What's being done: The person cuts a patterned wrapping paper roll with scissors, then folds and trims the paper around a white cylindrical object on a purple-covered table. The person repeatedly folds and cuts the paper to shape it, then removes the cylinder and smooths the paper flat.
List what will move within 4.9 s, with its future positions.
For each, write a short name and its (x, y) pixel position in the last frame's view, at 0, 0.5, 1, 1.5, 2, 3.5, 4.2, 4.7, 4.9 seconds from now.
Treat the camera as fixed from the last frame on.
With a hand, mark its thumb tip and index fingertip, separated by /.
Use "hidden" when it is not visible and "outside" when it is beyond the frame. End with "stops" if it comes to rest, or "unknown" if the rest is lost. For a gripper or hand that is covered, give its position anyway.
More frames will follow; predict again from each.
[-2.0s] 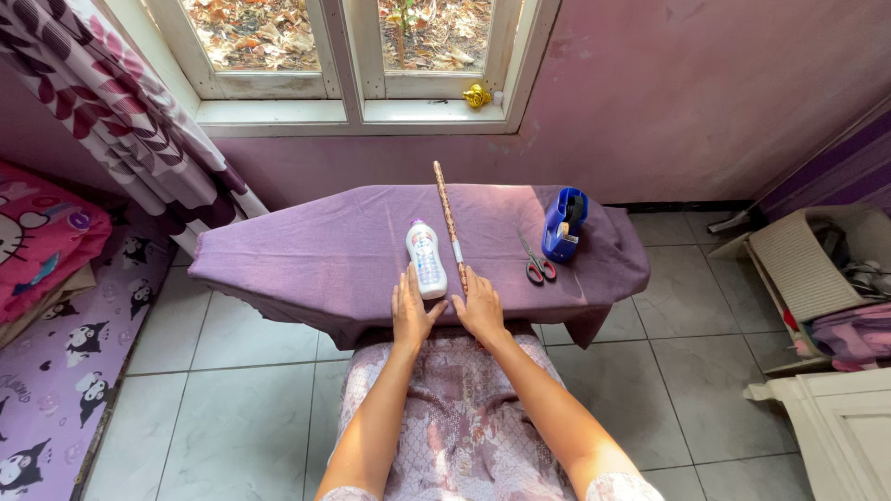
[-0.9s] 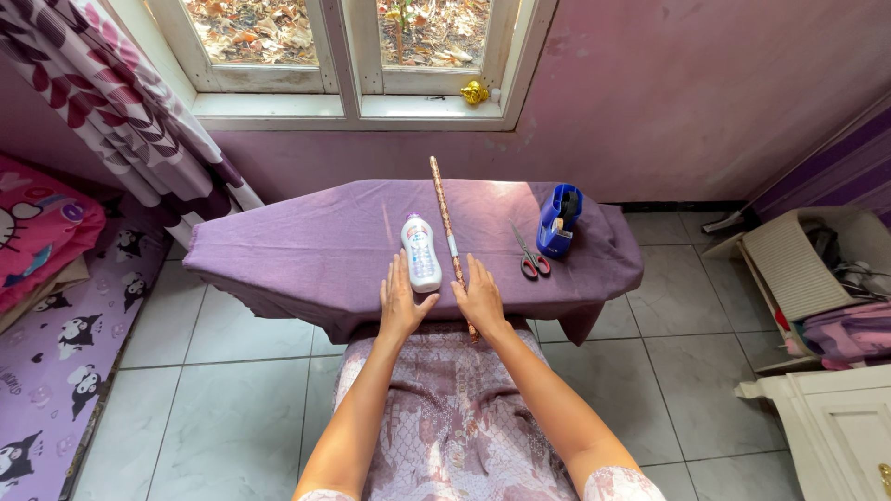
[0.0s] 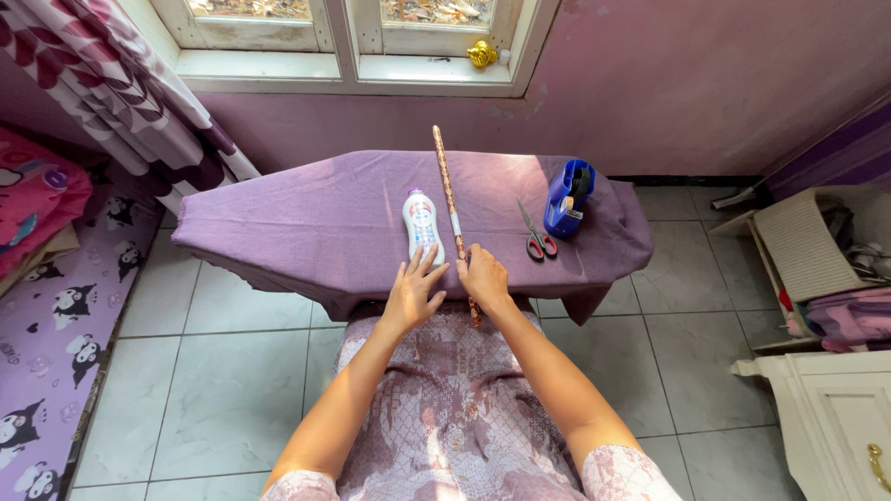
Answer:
patterned wrapping paper roll: (455, 223) (461, 244) (466, 251) (456, 246) (443, 231) (439, 228) (441, 223) (445, 226) (446, 229)
red and black scissors: (535, 234) (535, 234) (532, 231) (518, 243) (468, 284) (446, 309) (467, 308) (466, 311) (463, 316)
white label band: (455, 223) (462, 242) (466, 255) (454, 251) (443, 237) (439, 232) (440, 227) (444, 230) (445, 233)
left hand: (443, 295)/(447, 263) (460, 263)/(451, 256) (464, 276)/(473, 271) (451, 271)/(463, 266) (440, 261)/(441, 246) (431, 259)/(441, 248) (432, 254)/(439, 240) (437, 257)/(443, 241) (440, 261)/(444, 243)
right hand: (458, 262)/(471, 252) (458, 281)/(464, 275) (529, 255)/(538, 238) (515, 259)/(526, 260) (478, 311)/(469, 296) (440, 340)/(455, 316) (476, 327)/(467, 316) (474, 330)/(466, 320) (461, 338)/(465, 321)

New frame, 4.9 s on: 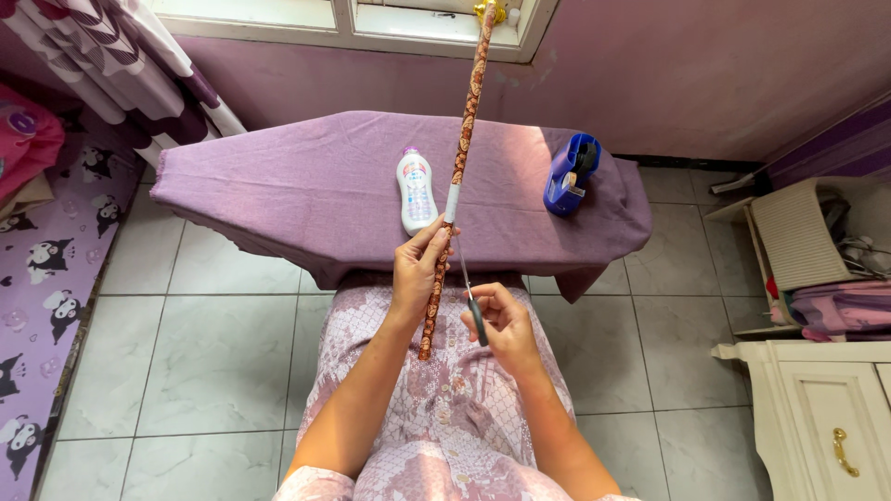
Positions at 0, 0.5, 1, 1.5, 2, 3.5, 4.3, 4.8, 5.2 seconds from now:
patterned wrapping paper roll: (452, 199) (455, 197) (450, 197) (451, 197) (451, 198) (450, 225) (446, 232) (449, 247) (455, 243)
red and black scissors: (469, 294) (457, 285) (475, 288) (479, 288) (484, 288) (486, 240) (482, 215) stops
white label band: (451, 203) (455, 202) (449, 201) (450, 202) (452, 203) (450, 224) (446, 228) (450, 240) (457, 238)
left hand: (444, 232)/(450, 213) (446, 234)/(454, 220) (438, 231)/(445, 213) (439, 232)/(447, 211) (442, 235)/(447, 213) (444, 245)/(452, 228) (434, 250)/(448, 231) (444, 262)/(453, 244) (446, 258)/(455, 247)
right hand: (462, 314)/(467, 296) (446, 309)/(461, 288) (496, 306)/(470, 301) (509, 297)/(470, 299) (519, 301)/(474, 301) (480, 261)/(491, 244) (458, 243)/(456, 226) (454, 238)/(457, 234) (462, 249)/(462, 239)

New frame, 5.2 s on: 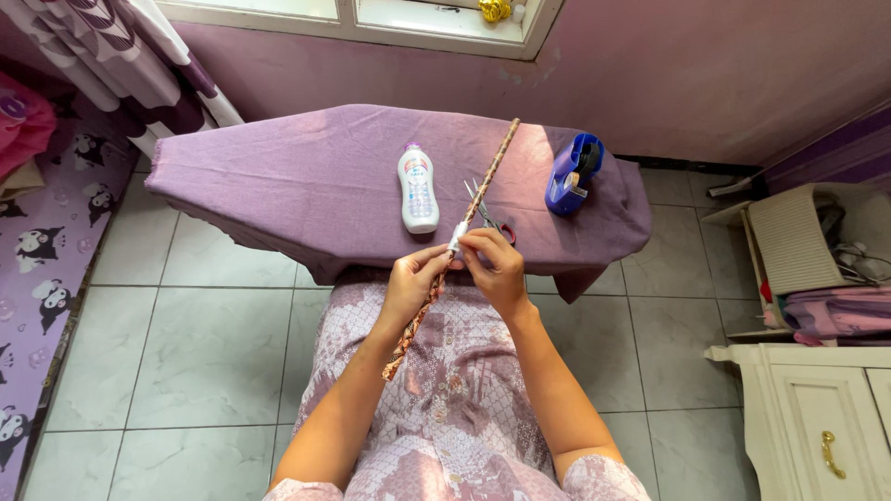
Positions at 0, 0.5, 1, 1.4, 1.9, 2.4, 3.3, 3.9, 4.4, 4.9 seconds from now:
patterned wrapping paper roll: (455, 242) (454, 240) (469, 219) (462, 222) (476, 262) (455, 236) (421, 239) (425, 237) (430, 236) (437, 240)
red and black scissors: (487, 217) (487, 217) (487, 217) (487, 217) (487, 217) (487, 217) (467, 278) (452, 294) (448, 306) (451, 307)
white label band: (458, 237) (457, 234) (477, 199) (468, 203) (491, 227) (462, 204) (423, 204) (425, 211) (432, 215) (439, 219)
left hand: (446, 257)/(455, 246) (448, 258)/(453, 243) (460, 265)/(454, 243) (457, 255)/(459, 253) (465, 292)/(472, 291) (449, 263)/(457, 255) (416, 230)/(424, 211) (421, 237)/(428, 217) (427, 240)/(430, 220) (431, 244)/(439, 225)
right hand: (462, 248)/(463, 238) (461, 241)/(460, 236) (484, 209)/(487, 209) (468, 214)/(473, 213) (509, 163)/(506, 163) (509, 209)/(514, 201) (500, 299)/(469, 286) (464, 329)/(458, 299) (454, 345)/(458, 310) (453, 345)/(459, 307)

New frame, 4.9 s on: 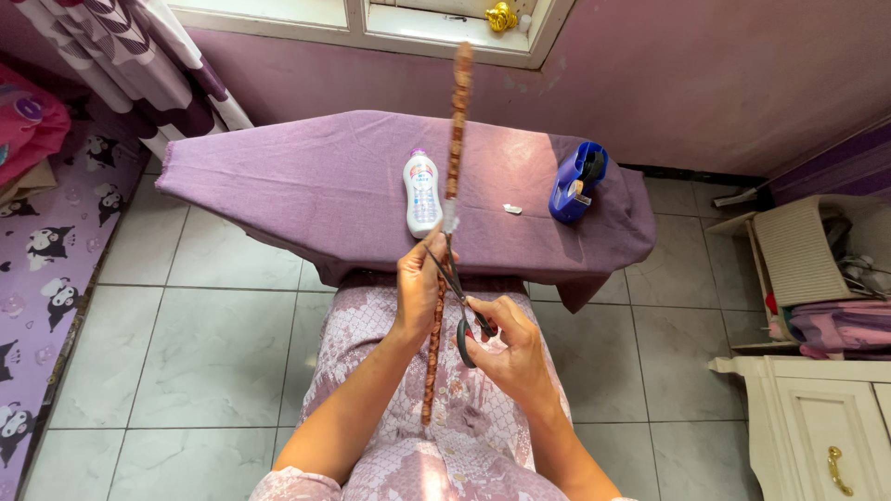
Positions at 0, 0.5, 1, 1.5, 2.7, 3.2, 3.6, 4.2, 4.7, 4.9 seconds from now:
red and black scissors: (462, 298) (464, 304) (465, 301) (466, 311) (489, 300) (489, 298) (484, 303) (478, 305) (470, 311) (466, 311)
left hand: (441, 240)/(449, 222) (435, 234)/(451, 216) (448, 247)/(466, 230) (440, 244)/(465, 244) (440, 248)/(450, 223) (449, 249)/(450, 222) (451, 249)/(450, 221) (452, 247)/(454, 221) (453, 247)/(460, 225) (455, 249)/(463, 228)
right hand: (461, 339)/(468, 302) (461, 346)/(470, 309) (463, 342)/(471, 306) (472, 350)/(475, 316) (523, 317)/(487, 313) (522, 316)/(486, 309) (520, 323)/(480, 315) (508, 332)/(475, 316) (487, 343)/(469, 316) (474, 347)/(466, 313)

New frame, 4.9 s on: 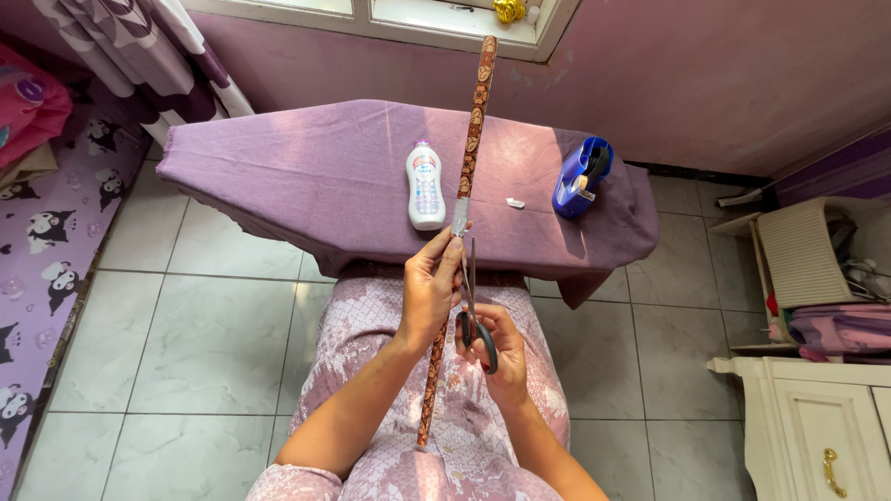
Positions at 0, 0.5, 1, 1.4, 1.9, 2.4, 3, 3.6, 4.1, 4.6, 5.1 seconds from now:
patterned wrapping paper roll: (457, 241) (454, 234) (457, 227) (468, 265) (452, 245) (448, 252) (457, 269) (455, 260) (457, 264) (459, 262) (450, 273)
red and black scissors: (471, 308) (466, 305) (463, 302) (503, 269) (492, 239) (489, 217) stops
white label band: (461, 216) (457, 214) (458, 216) (475, 238) (458, 224) (457, 221) (469, 239) (464, 234) (466, 235) (468, 230) (497, 217)
left hand: (461, 245)/(470, 224) (458, 240)/(460, 216) (455, 243)/(454, 213) (469, 264)/(474, 244) (450, 235)/(451, 251) (456, 249)/(449, 242) (466, 263)/(462, 254) (465, 260)/(458, 251) (463, 261)/(460, 253) (460, 256)/(463, 250) (442, 255)/(474, 256)
right hand: (477, 344)/(470, 309) (473, 337)/(466, 308) (461, 335)/(465, 304) (498, 299)/(497, 272) (492, 256)/(502, 247) (469, 237)/(475, 219) (506, 215)/(504, 220) (471, 248)/(469, 240) (472, 246)/(469, 250) (473, 245)/(468, 242) (508, 219)/(500, 224)

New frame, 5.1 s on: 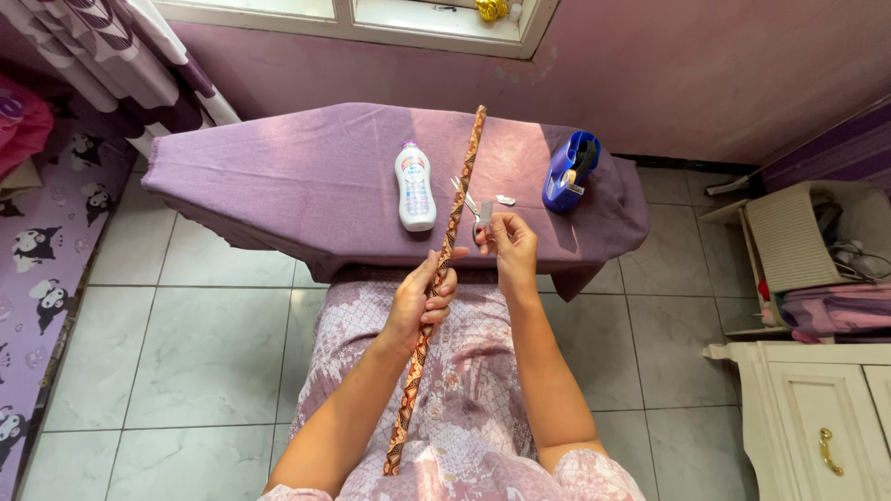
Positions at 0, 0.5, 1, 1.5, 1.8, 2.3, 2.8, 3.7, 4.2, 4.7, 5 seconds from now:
patterned wrapping paper roll: (440, 271) (436, 254) (455, 226) (446, 216) stops
white label band: (484, 213) (526, 201) (502, 196) (508, 195) (513, 203) (525, 230) (536, 242) (615, 187) stops
small white paper scrap: (505, 199) (505, 199) (496, 194) (503, 192) (503, 192) (503, 192) (503, 192) (511, 182) (548, 196) (592, 212) (592, 212)
left hand: (431, 254)/(463, 253) (441, 246)/(447, 228) (462, 222)/(451, 186) (498, 203)/(503, 210) (506, 212)/(506, 208) (514, 231)/(519, 225) (526, 239)/(527, 236) (509, 191)/(502, 180) (534, 201)/(530, 199) (567, 219)/(574, 208) (482, 220)/(468, 180)
right hand: (495, 215)/(488, 220) (537, 202)/(534, 197) (510, 203)/(507, 199) (506, 208)/(507, 203) (510, 219)/(509, 213) (527, 227)/(524, 228) (534, 240)/(531, 239) (619, 195)/(617, 192) (608, 204)/(621, 190) (596, 216)/(605, 208) (545, 214)/(547, 213)

